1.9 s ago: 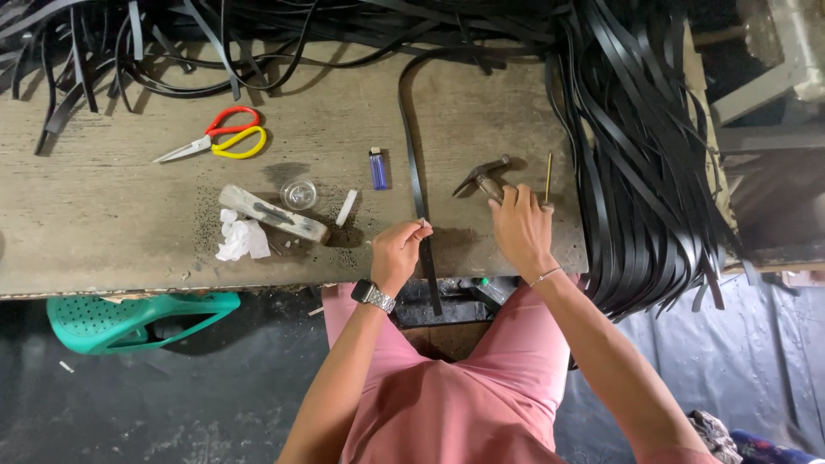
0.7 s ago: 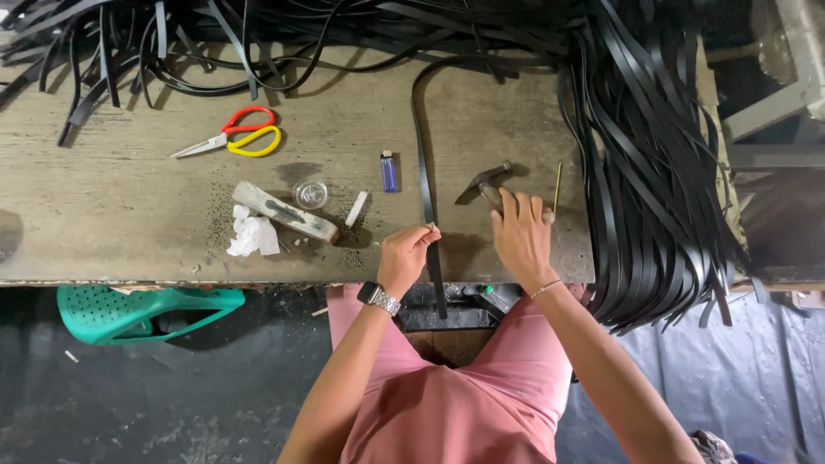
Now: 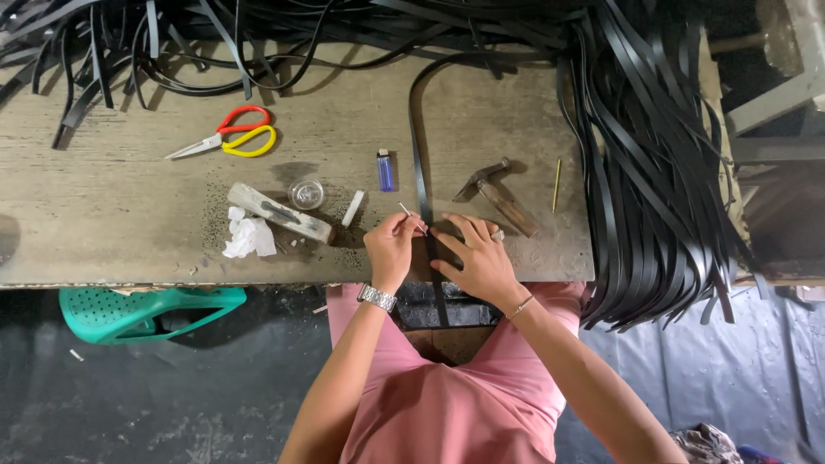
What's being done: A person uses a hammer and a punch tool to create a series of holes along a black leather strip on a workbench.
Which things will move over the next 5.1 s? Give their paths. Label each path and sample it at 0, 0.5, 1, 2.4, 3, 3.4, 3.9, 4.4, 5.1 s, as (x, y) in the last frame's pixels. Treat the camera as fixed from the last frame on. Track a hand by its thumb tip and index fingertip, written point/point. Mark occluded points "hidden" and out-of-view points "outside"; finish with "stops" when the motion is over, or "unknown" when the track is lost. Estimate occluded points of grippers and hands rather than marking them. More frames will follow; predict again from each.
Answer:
wooden-handled hammer: (496, 197) (496, 197) (496, 197) (493, 196) (456, 225) (461, 221) (492, 187) (502, 189) (502, 189)
thin metal punch tool: (414, 218) (418, 219) (419, 219) (429, 227) (431, 227) (432, 227) (428, 224) (406, 216) (415, 219)
left hand: (415, 214)/(418, 217) (418, 216)/(423, 221) (416, 215)/(424, 223) (434, 228)/(436, 232) (429, 229)/(431, 232) (434, 230)/(431, 235) (432, 228)/(432, 233) (405, 211)/(411, 221) (416, 214)/(422, 220)
right hand: (430, 264)/(440, 239) (430, 264)/(441, 239) (430, 264)/(440, 239) (496, 216)/(508, 195) (461, 246)/(481, 245) (462, 244)/(486, 250) (482, 208)/(484, 190) (430, 256)/(436, 233) (430, 257)/(433, 229)

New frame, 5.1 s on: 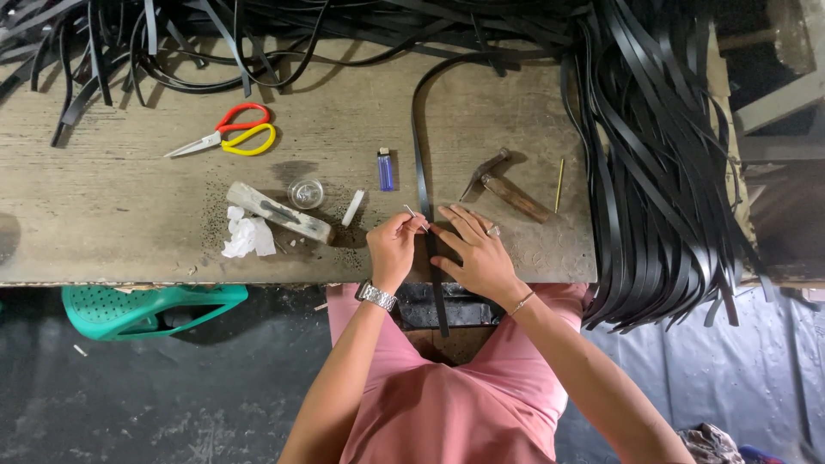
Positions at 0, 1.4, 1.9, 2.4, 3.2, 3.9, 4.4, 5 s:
wooden-handled hammer: (504, 189) (458, 220) (463, 221) (495, 190) (495, 190) (495, 187) (464, 215) (472, 210)
thin metal punch tool: (416, 219) (431, 224) (432, 226) (428, 221) (415, 213) (426, 221) stops
left hand: (417, 214)/(423, 220) (435, 227)/(432, 234) (433, 228)/(431, 234) (435, 226)/(433, 231) (419, 211)/(422, 214) (427, 222)/(433, 227) stops
right hand: (431, 258)/(434, 230) (457, 245)/(473, 229) (460, 246)/(478, 235) (458, 228)/(458, 199) (428, 262)/(432, 227) (489, 216)/(507, 184) (468, 246)/(476, 224) (472, 239)/(483, 218)

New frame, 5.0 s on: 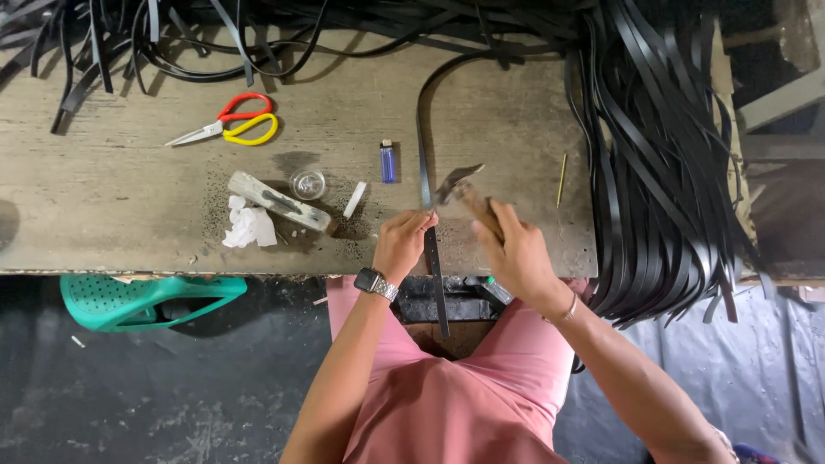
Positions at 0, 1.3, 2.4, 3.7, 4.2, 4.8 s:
wooden-handled hammer: (473, 202) (498, 177) (483, 178) (500, 182) stops
thin metal punch tool: (432, 214) (416, 206) (429, 214) (429, 208) (412, 203) (418, 207)
left hand: (432, 219)/(432, 222) (417, 205)/(423, 208) (425, 215)/(429, 219) (432, 216)/(429, 219) (414, 202)/(418, 206) (421, 206)/(422, 211)
right hand: (473, 231)/(484, 211) (428, 250)/(439, 224) (484, 202)/(500, 208) (424, 237)/(433, 214) (424, 250)/(432, 223) (426, 250)/(432, 222)

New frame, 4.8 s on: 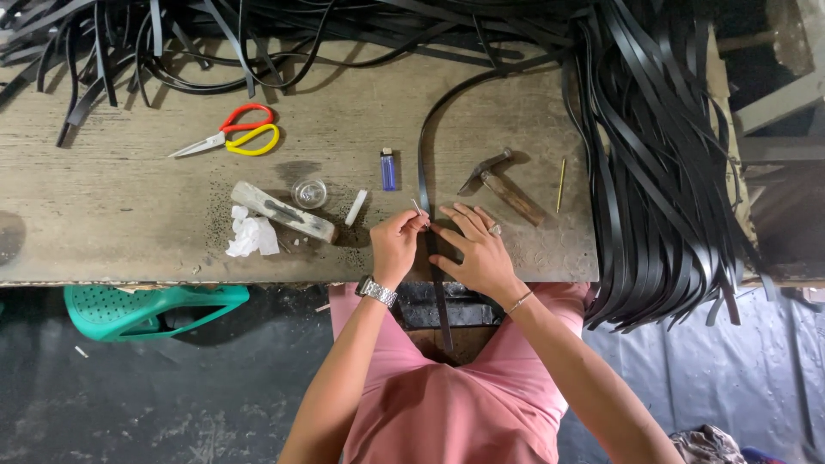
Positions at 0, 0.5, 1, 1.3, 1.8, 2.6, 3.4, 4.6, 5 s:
wooden-handled hammer: (503, 188) (503, 188) (503, 188) (503, 188) (499, 180) (463, 211) (506, 191) stops
right hand: (429, 257)/(435, 229) (429, 258)/(438, 231) (431, 258)/(438, 232) (431, 258)/(437, 229) (500, 195)/(515, 191) (454, 237)/(477, 232) (427, 253)/(429, 214) (429, 266)/(435, 226) (495, 210)/(508, 178)

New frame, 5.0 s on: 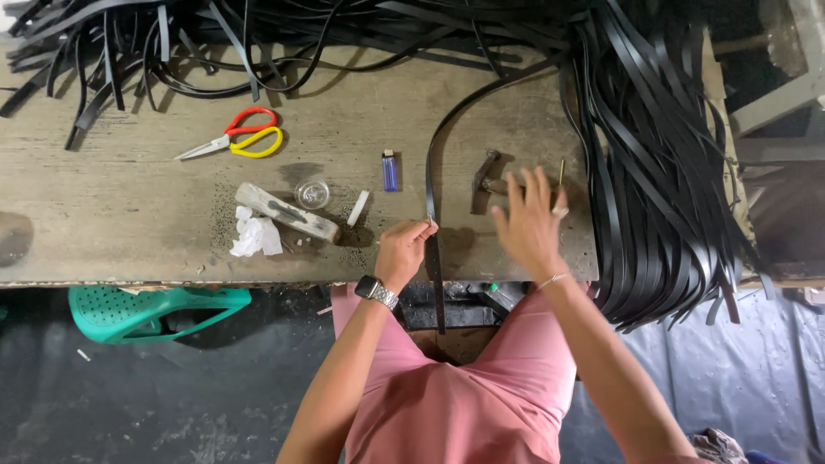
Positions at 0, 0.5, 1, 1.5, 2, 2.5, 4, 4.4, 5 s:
wooden-handled hammer: (503, 187) (471, 211) (462, 219) (490, 186) (500, 189) (500, 189) (461, 209) (472, 208) (501, 184)
thin metal punch tool: (432, 224) (435, 224) (438, 227) (436, 222) (401, 207) (420, 212) (433, 223) stops
left hand: (433, 227)/(435, 230) (432, 230)/(435, 233) (437, 230)/(436, 233) (433, 228)/(436, 230) (401, 207)/(411, 214) (422, 217)/(427, 221) (429, 226)/(433, 229) stops
right hand: (495, 210)/(507, 178) (474, 235)/(486, 231) (464, 243)/(484, 242) (498, 207)/(500, 185) (432, 251)/(438, 228) (432, 260)/(441, 234) (469, 242)/(486, 235) (471, 242)/(490, 240) (443, 235)/(443, 204)

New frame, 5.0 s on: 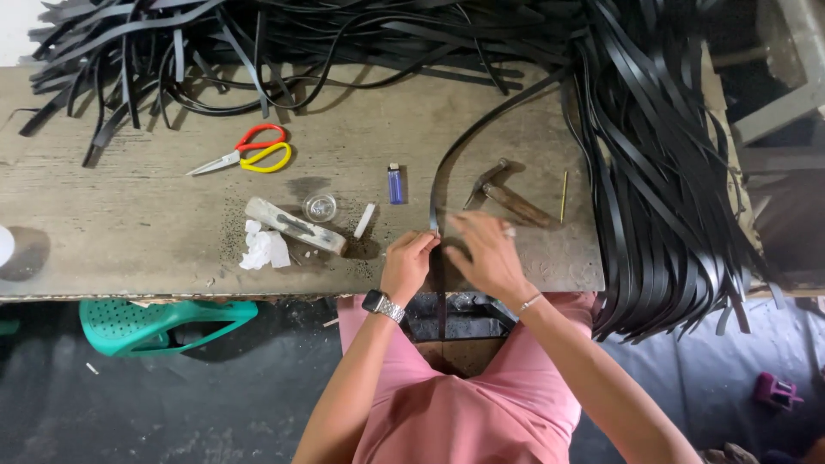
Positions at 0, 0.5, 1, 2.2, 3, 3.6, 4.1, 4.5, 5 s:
wooden-handled hammer: (507, 197) (507, 197) (507, 197) (456, 227) (500, 204) (510, 211) stops
thin metal punch tool: (436, 235) (408, 221) (425, 227) (436, 235) (436, 231) (408, 249) (430, 310) (412, 294) (406, 288)
black leather strip: (438, 182) (438, 181) (444, 181) (444, 181) (444, 181) (443, 182) (440, 188) (426, 191) (423, 191)
left hand: (434, 240)/(439, 243) (409, 223)/(418, 229) (427, 229)/(431, 232) (428, 240)/(439, 240) (433, 239)/(439, 243) (410, 253)/(418, 256) (435, 310)/(441, 317) (416, 297)/(424, 298) (411, 291)/(418, 287)
right hand: (448, 248)/(448, 217) (434, 266)/(438, 234) (435, 270)/(437, 235) (468, 250)/(484, 249) (508, 227)/(515, 205) (434, 261)/(437, 230) (455, 257)/(462, 231) (456, 293)/(455, 256) (458, 323)/(453, 318)

